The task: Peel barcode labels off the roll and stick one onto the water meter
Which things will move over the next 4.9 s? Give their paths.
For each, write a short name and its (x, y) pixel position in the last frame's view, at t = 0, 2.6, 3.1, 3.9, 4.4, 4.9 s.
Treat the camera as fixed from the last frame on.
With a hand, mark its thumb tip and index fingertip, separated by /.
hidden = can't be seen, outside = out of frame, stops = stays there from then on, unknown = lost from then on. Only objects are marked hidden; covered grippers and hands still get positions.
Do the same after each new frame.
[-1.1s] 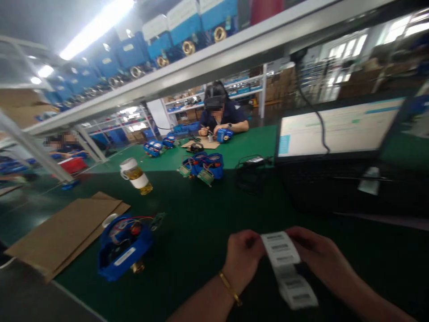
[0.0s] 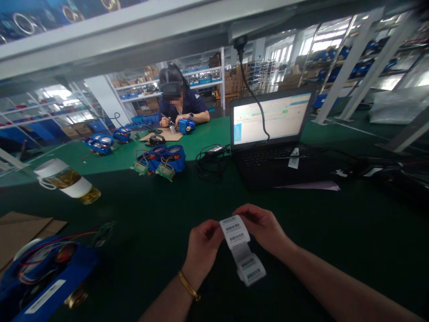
roll of white barcode labels: (241, 250) (239, 255) (239, 254) (239, 238) (237, 240) (239, 242)
right hand: (236, 218)/(233, 217) (236, 229)/(232, 232) (236, 223)/(232, 224) (243, 214)/(243, 219) (238, 220)/(237, 227) (241, 220)/(235, 224)

